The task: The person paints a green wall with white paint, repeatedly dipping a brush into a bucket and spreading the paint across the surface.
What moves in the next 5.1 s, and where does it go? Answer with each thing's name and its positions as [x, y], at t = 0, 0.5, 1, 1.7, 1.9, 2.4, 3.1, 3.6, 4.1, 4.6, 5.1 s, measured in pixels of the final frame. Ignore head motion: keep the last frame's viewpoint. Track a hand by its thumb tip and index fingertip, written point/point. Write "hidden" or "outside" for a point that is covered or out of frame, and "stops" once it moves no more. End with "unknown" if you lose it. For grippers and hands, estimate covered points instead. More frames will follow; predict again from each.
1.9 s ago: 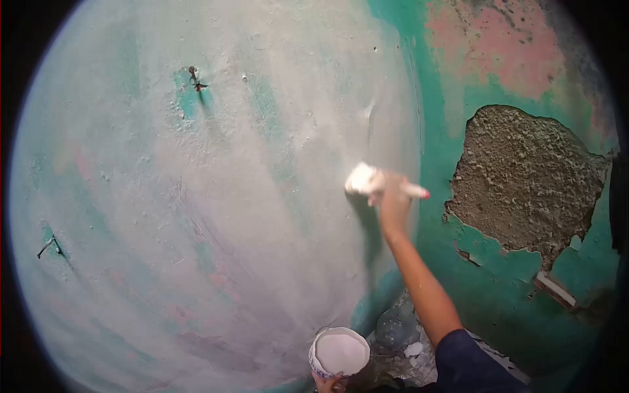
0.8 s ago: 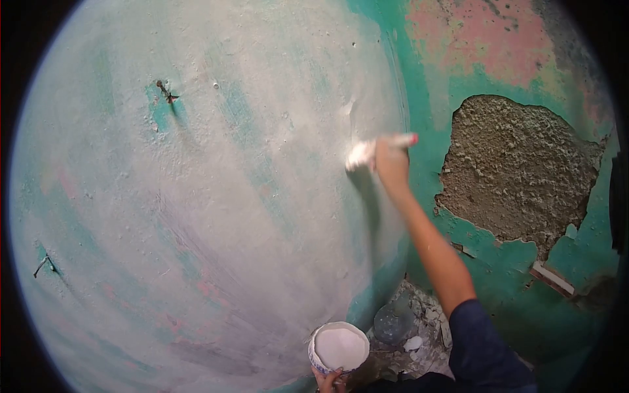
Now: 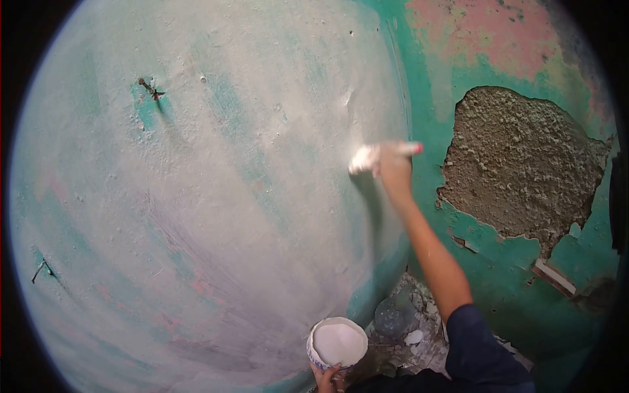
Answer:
white paintbrush with red tip: [381, 153] [383, 134] [379, 148] [380, 262] [387, 287] [384, 350] [400, 338] [432, 285] [433, 252] [412, 226] [414, 184]
small paint bucket: [337, 345] [332, 349] [339, 349] [332, 348] [333, 336] [337, 337] [349, 333] [379, 301] [380, 301] [371, 303] [373, 304]
left hand: [337, 367]/[326, 357] [332, 370]/[320, 361] [338, 372]/[330, 362] [333, 372]/[314, 354] [332, 364]/[314, 344] [330, 366]/[320, 342] [344, 362]/[331, 335] [374, 329]/[357, 310] [380, 326]/[360, 310] [372, 327]/[350, 315] [375, 324]/[357, 320]
right hand: [384, 146]/[380, 153] [393, 127]/[386, 128] [381, 139]/[379, 144] [384, 253]/[383, 255] [391, 279]/[389, 281] [378, 346]/[383, 342] [399, 332]/[401, 330] [433, 278]/[431, 278] [435, 248]/[434, 243] [412, 221]/[413, 218] [416, 182]/[414, 178]

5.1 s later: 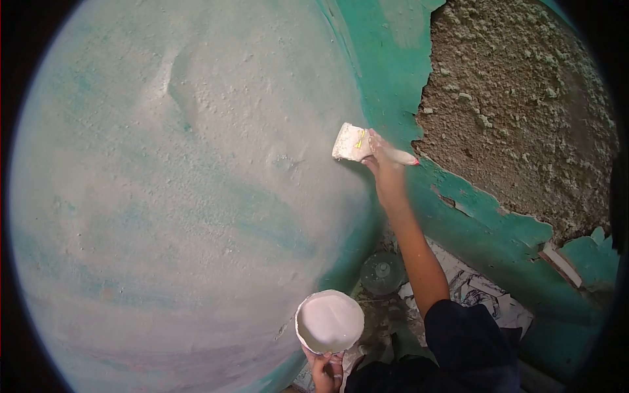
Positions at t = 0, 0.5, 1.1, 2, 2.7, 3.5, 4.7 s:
white paintbrush with red tip: [371, 148] [382, 198] [372, 181] [370, 200] [347, 138] [334, 137] [330, 344]
small paint bucket: [329, 322] [331, 323] [328, 327] [326, 331] [324, 332] [322, 335] [299, 344]
left hand: [330, 353]/[315, 339] [331, 353]/[315, 340] [322, 358]/[311, 344] [325, 362]/[313, 349] [323, 364]/[316, 351] [321, 366]/[314, 354] [303, 376]/[285, 344]
right hand: [374, 147]/[371, 138] [380, 194]/[380, 190] [373, 178]/[372, 168] [372, 195]/[370, 188] [347, 132]/[345, 120] [335, 131]/[331, 111] [323, 348]/[328, 332]

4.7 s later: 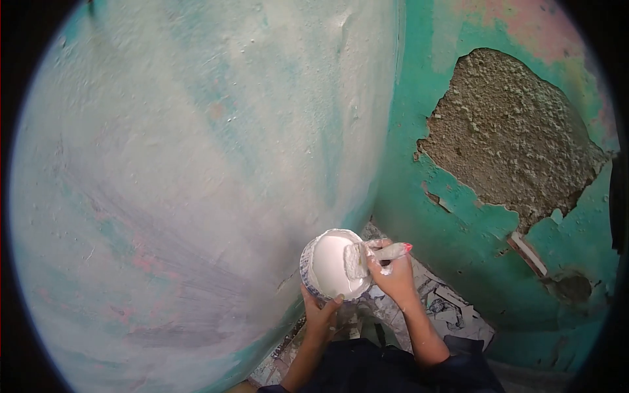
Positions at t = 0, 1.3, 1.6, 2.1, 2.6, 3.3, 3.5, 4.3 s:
white paintbrush with red tip: [374, 256] [428, 94] [386, 14] [378, 52] [382, 64] [379, 62] [381, 104] [377, 83]
small paint bucket: [336, 266] [334, 261] [341, 261] [350, 259] [344, 261] stops
left hand: [341, 300]/[315, 274] [329, 299]/[321, 282] [342, 289]/[335, 283] [352, 287]/[333, 278] [346, 286]/[350, 289] [349, 286]/[344, 283] [351, 285]/[346, 280] [357, 289]/[341, 277]
right hand: [368, 261]/[371, 247] [421, 90]/[427, 72] [376, 18]/outside [375, 57]/[365, 48] [381, 66]/[368, 55] [379, 66]/[365, 54] [382, 108]/[368, 96] [376, 85]/[362, 83]

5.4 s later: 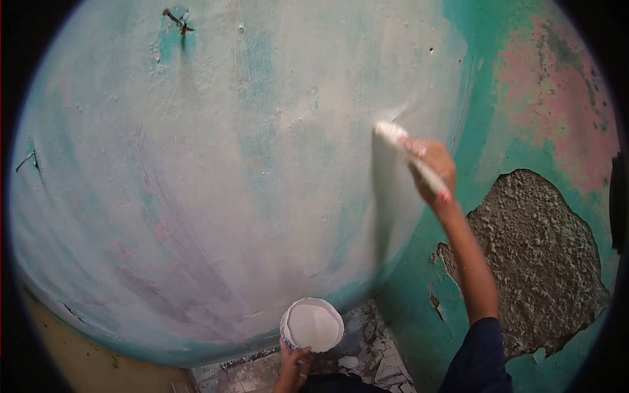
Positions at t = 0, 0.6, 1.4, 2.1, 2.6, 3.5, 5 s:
white paintbrush with red tip: [410, 157] [392, 208] [377, 234] [347, 290] [319, 346] [293, 381] [350, 281]
small paint bucket: [312, 326] [305, 328] [296, 332] [288, 341] [266, 348] [234, 379] [283, 329]
left hand: [308, 352]/[291, 329] [301, 353]/[284, 331] [293, 359]/[278, 337] [284, 365]/[269, 346] [265, 375]/[250, 351] outside/[222, 373] [265, 346]/[262, 326]
right hand: [406, 158]/[403, 145] [392, 210]/[384, 201] [377, 237]/[371, 227] [351, 292]/[344, 284] [312, 342]/[317, 333] [286, 377]/[291, 370] [352, 280]/[358, 273]

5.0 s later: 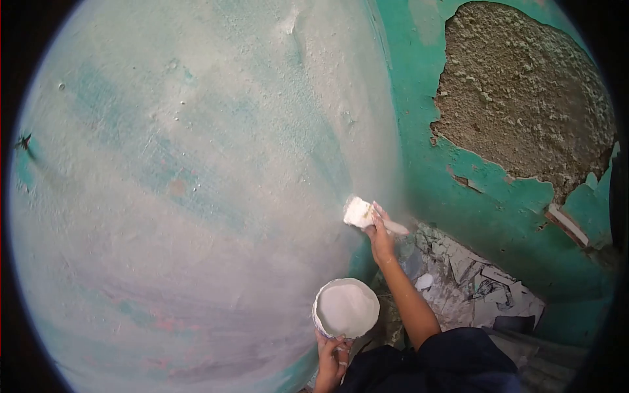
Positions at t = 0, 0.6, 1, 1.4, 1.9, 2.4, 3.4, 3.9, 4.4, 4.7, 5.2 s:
white paintbrush with red tip: [374, 218] [364, 140] [375, 228] [348, 110] [370, 226] [353, 130] [351, 185] [344, 98] [379, 203] [343, 85] [375, 234]
small paint bucket: [346, 309] [343, 309] [344, 311] [349, 312] [346, 318] [358, 313] [357, 320] [358, 321] [357, 321] [356, 319] [353, 328]
left hand: [341, 339]/[326, 320] [336, 338]/[322, 317] [339, 339]/[325, 318] [345, 341]/[329, 321] [345, 347]/[327, 330] [357, 342]/[337, 325] [358, 348]/[339, 330] [359, 349]/[341, 332] [359, 348]/[341, 331] [359, 347]/[338, 331] [355, 354]/[335, 339]
right hand: [375, 216]/[375, 205] [357, 137]/[356, 125] [371, 222]/[371, 213] [337, 108]/[332, 95] [368, 222]/[371, 215] [346, 127]/[340, 110] [350, 182]/[347, 171] [333, 89]/[325, 80] [372, 195]/[371, 193] [329, 77]/[327, 76] [372, 228]/[371, 222]

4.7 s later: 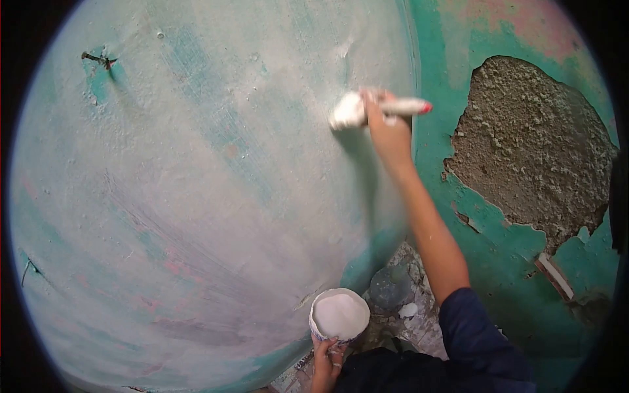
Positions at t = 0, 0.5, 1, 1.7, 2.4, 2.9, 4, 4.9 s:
white paintbrush with red tip: [375, 108] [373, 245] [347, 127] [343, 180] [321, 215] [330, 249] [349, 343] [294, 357]
small paint bucket: [339, 315] [335, 323] [329, 318] [305, 337] [285, 355] [282, 359] [315, 362] outside
left hand: [336, 341]/[320, 324] [331, 347]/[315, 330] [321, 343]/[310, 325] [294, 360]/[290, 339] [273, 376]/[271, 355] [274, 381]/[268, 357] [329, 388]/[298, 368] outside
right hand: [366, 100]/[365, 98] [372, 239]/[373, 235] [338, 116]/[334, 105] [331, 174]/[335, 168] [311, 206]/[314, 199] [329, 243]/[329, 230] [343, 349]/[340, 333] [289, 356]/[288, 346]

